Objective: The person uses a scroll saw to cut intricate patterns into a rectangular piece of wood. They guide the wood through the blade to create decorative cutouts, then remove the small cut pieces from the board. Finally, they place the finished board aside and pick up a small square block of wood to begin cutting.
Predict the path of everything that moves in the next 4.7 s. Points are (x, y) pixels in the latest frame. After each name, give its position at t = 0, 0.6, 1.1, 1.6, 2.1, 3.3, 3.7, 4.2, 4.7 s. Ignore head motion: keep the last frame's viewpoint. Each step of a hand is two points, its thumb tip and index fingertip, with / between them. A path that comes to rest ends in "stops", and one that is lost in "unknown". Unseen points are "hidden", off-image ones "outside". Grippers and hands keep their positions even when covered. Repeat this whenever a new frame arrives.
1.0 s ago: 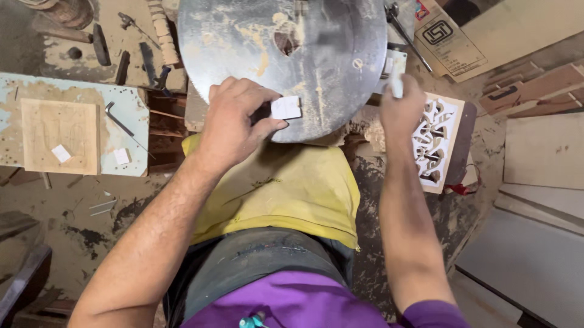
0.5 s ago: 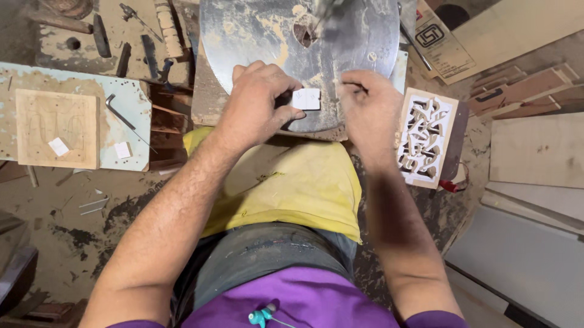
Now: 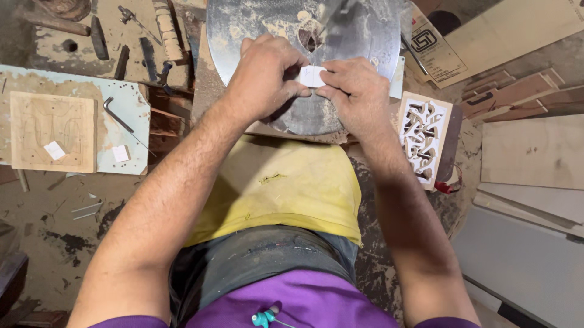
small square wood block with white paper top: (312, 77) (314, 58) (312, 53) (312, 53) (308, 51) (307, 50) (306, 49) stops
left hand: (308, 94)/(303, 70) (310, 76)/(303, 48) (310, 69)/(301, 44) (309, 69)/(301, 43) (309, 66)/(300, 44) (309, 68)/(297, 43) (308, 68)/(297, 44) (309, 66)/(297, 42) (310, 63)/(296, 39)
right hand: (319, 88)/(324, 74) (321, 68)/(324, 54) (318, 62)/(323, 49) (317, 62)/(321, 48) (315, 59)/(319, 46) (314, 62)/(317, 45) (314, 60)/(317, 46) (314, 60)/(316, 47) (315, 55)/(320, 44)

